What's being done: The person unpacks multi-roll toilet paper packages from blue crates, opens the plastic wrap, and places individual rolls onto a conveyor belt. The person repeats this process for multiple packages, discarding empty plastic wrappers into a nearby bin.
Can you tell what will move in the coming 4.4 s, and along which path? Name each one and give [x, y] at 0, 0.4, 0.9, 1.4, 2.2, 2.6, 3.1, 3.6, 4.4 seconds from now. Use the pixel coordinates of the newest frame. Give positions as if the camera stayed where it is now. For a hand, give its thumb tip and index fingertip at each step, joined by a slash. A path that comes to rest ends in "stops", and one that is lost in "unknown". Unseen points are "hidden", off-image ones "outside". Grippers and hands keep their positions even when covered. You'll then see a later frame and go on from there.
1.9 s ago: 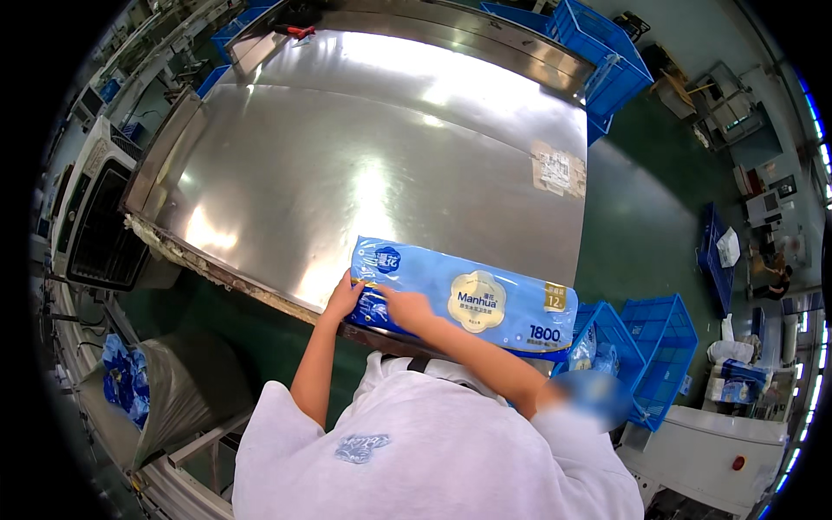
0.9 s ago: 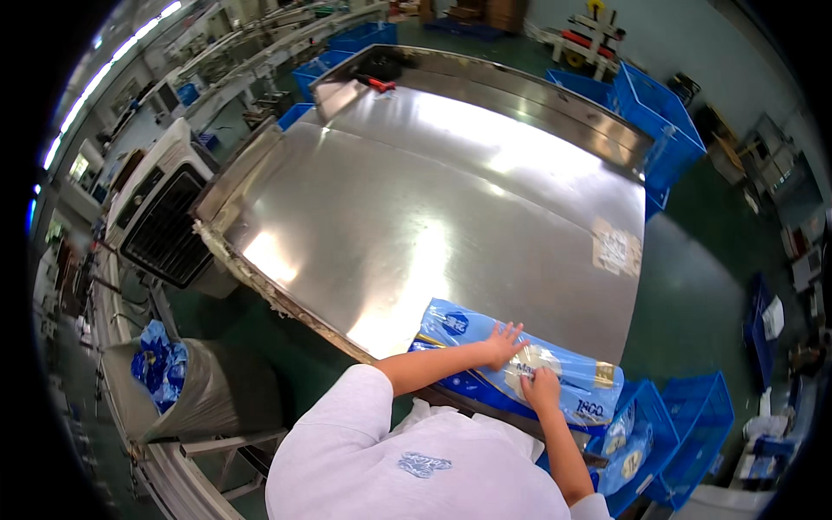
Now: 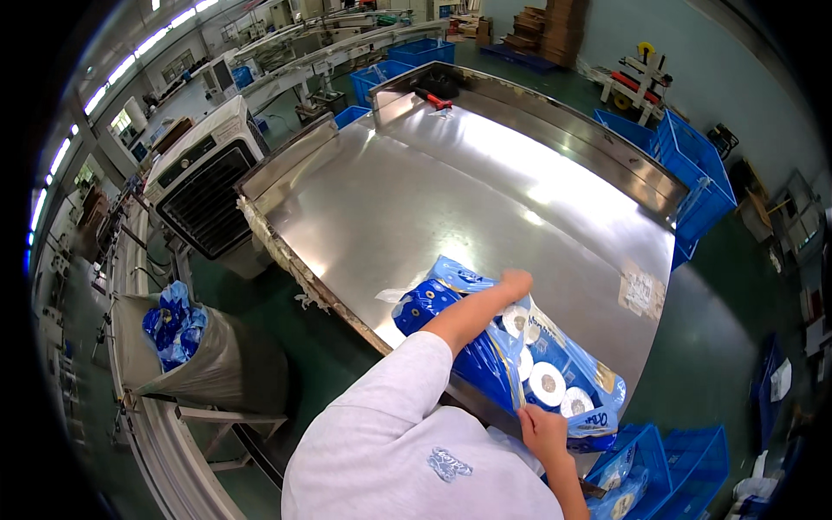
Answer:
blue Manhua toilet paper package: [514, 354] [519, 345] [514, 360] [510, 356] [512, 375] [512, 375] [514, 368] [519, 370] [525, 376]
pair of blue-wrapped toilet rolls: hidden hidden hidden hidden hidden hidden hidden [557, 371] [571, 381]
pair of blue-wrapped toilet rolls: hidden hidden hidden [517, 358] [517, 358] [521, 360] [524, 354] [531, 352] [538, 358]
left hand: [523, 286]/[523, 287] [506, 265]/[505, 267] [496, 369]/[491, 358] [497, 370]/[492, 375] [473, 369]/[475, 366] [497, 368]/[523, 350] [510, 364]/[527, 334] [509, 360]/[522, 340] [508, 363]/[519, 349]
right hand: [520, 414]/[523, 415] [516, 431]/[518, 429] [512, 365]/[516, 344] [533, 319]/[532, 318] [551, 332]/[554, 336] [543, 376]/[553, 354] [522, 379]/[537, 343] [532, 375]/[545, 344] [533, 363]/[540, 363]

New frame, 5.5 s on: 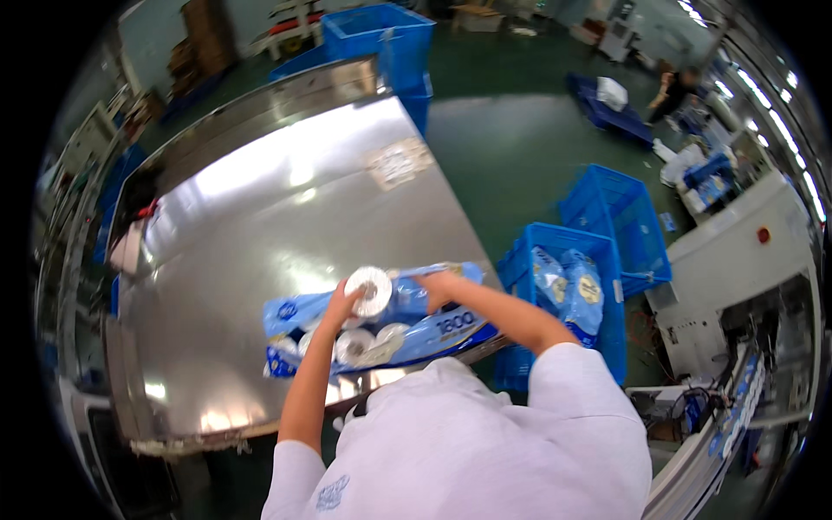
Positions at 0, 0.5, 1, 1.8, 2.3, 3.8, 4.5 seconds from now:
pair of blue-wrapped toilet rolls: [413, 295] [419, 295] [415, 305] [415, 305] [415, 307] [602, 393] outside
pair of blue-wrapped toilet rolls: [368, 294] [385, 294] [405, 277] [379, 290] [374, 293] [379, 303] [600, 513]
left hand: [363, 294]/[354, 283] [376, 288]/[371, 273] [392, 274]/[392, 268] [369, 290]/[357, 280] [380, 305]/[375, 286] [388, 329]/[391, 311] [583, 506]/[601, 500]
right hand: [433, 313]/[408, 276] [407, 282]/[426, 277] [433, 344]/[433, 335] [439, 342]/[445, 339] [433, 321]/[427, 316] [517, 389]/[536, 378] outside

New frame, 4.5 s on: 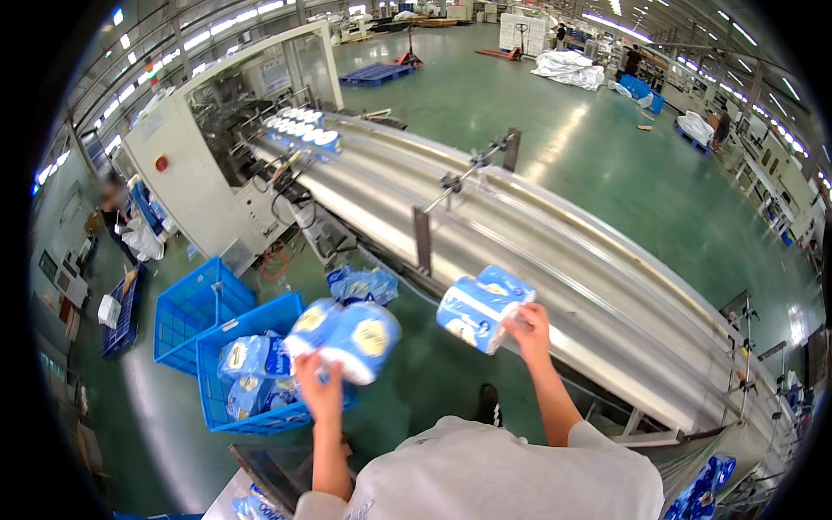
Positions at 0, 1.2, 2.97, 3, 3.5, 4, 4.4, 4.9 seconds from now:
blue Manhua toilet paper package: [260, 504] [260, 504] [260, 504] [260, 504] [260, 504] [260, 504] [260, 504] outside
pair of blue-wrapped toilet rolls: [484, 309] [607, 240] hidden hidden hidden hidden hidden hidden
pair of blue-wrapped toilet rolls: [343, 338] [535, 205] hidden hidden hidden hidden hidden hidden
pair of blue-wrapped toilet rolls: hidden hidden outside outside [496, 275] [632, 299] [550, 237] [416, 278]
pair of blue-wrapped toilet rolls: hidden hidden outside outside [380, 337] [536, 237] [484, 215] [484, 215]
left hand: [337, 367]/[320, 354] [552, 211]/[540, 190] outside outside [374, 357]/[352, 346] [551, 241]/[540, 227] [493, 250]/[483, 227] outside
right hand: [508, 324]/[519, 310] [613, 245]/[621, 237] [266, 516]/[262, 517] [270, 504]/[265, 505] [530, 286]/[530, 279] [630, 299]/[642, 303] [548, 274]/[557, 256] [309, 456]/[304, 455]

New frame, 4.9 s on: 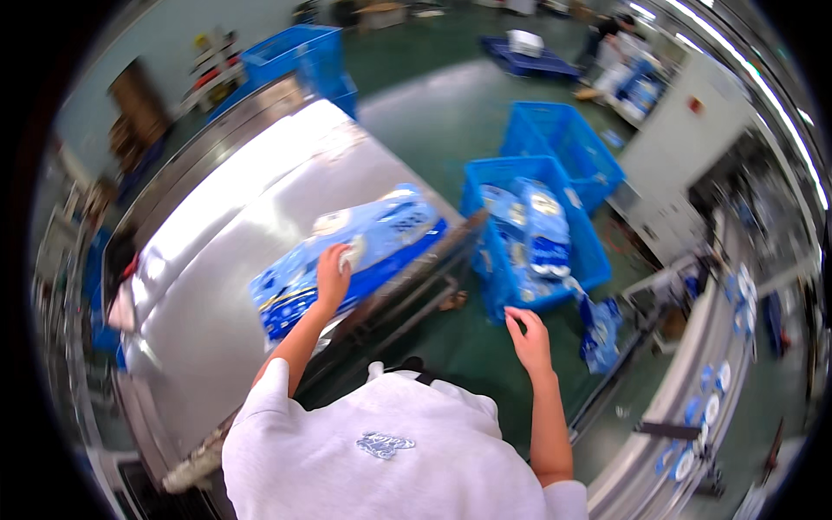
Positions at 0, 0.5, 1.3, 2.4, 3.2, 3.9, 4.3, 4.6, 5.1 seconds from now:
blue Manhua toilet paper package: [348, 260] [350, 266] [365, 244] [365, 244] [365, 244] [365, 244] [339, 263] [298, 296] [319, 290]
pair of blue-wrapped toilet rolls: hidden hidden [319, 279] [585, 350] [644, 501] [730, 325] [730, 325] [730, 325] hidden
pair of blue-wrapped toilet rolls: hidden hidden [379, 274] [584, 488] outside [713, 393] [713, 393] [713, 393] hidden
left hand: [348, 265]/[347, 250] [270, 307]/[278, 313] [321, 290]/[324, 273] [553, 347]/[572, 332] [639, 514]/[648, 502] [514, 264]/[525, 248] [356, 292]/[347, 275] [286, 344]/[278, 345] [394, 311]/[361, 304]
right hand: [508, 321]/[508, 313] [354, 293]/[356, 293] [351, 268]/[351, 260] [591, 511]/[601, 509] outside [643, 426]/[647, 420] [582, 311]/[582, 305] [560, 292]/[558, 291] [549, 291]/[552, 288]

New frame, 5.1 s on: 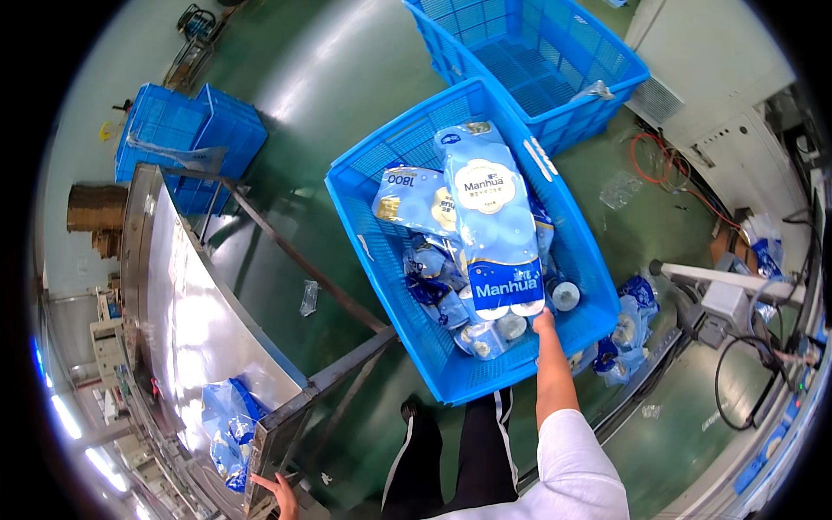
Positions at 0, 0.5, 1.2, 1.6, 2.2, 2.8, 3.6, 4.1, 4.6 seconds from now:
blue Manhua toilet paper package: [491, 221] [470, 236] [170, 417] [184, 432] [206, 436] [230, 412] [218, 421] [218, 425] [229, 425]
pair of blue-wrapped toilet rolls: hidden hidden hidden hidden hidden hidden [182, 458] [182, 458] [211, 441]
pair of blue-wrapped toilet rolls: hidden hidden hidden hidden hidden hidden [188, 432] [188, 432] [209, 419]
left hand: [279, 477]/[254, 477] [293, 470]/[260, 474] [266, 490]/[249, 480] outside [257, 470]/[248, 463] [259, 466]/[256, 460] [207, 403]/[209, 401] [197, 408]/[197, 404] [238, 415]/[233, 406]
right hand: [530, 315]/[539, 303] [521, 317]/[525, 322] unknown

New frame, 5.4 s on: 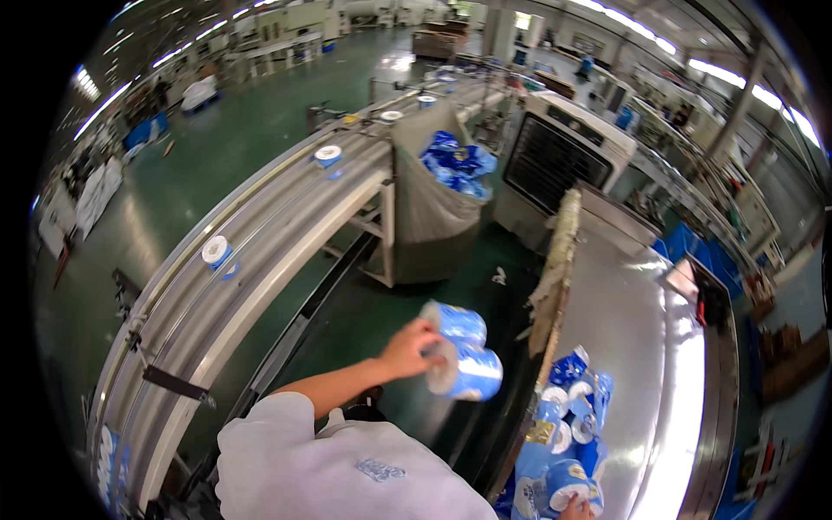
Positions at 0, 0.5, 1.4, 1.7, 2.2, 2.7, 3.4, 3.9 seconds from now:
pair of blue-wrapped toilet rolls: [459, 351] [214, 226] [160, 237] [183, 204] [217, 178] [261, 176] hidden hidden
pair of blue-wrapped toilet rolls: [569, 487] [358, 239] [212, 197] [239, 156] [225, 227] hidden hidden hidden
left hand: [442, 364]/[440, 343] [215, 245]/[206, 243] [167, 245]/[158, 249] [184, 224]/[176, 227] [220, 195]/[212, 197] [267, 200]/[271, 192] [279, 254]/[291, 244] [536, 393]/[551, 393]
right hand: [576, 494]/[585, 502] [397, 265]/[405, 253] [221, 204]/[230, 197] [252, 162]/[263, 153] [244, 232]/[242, 217] [326, 263]/[327, 255] [405, 301]/[409, 297] [555, 483]/[561, 478]

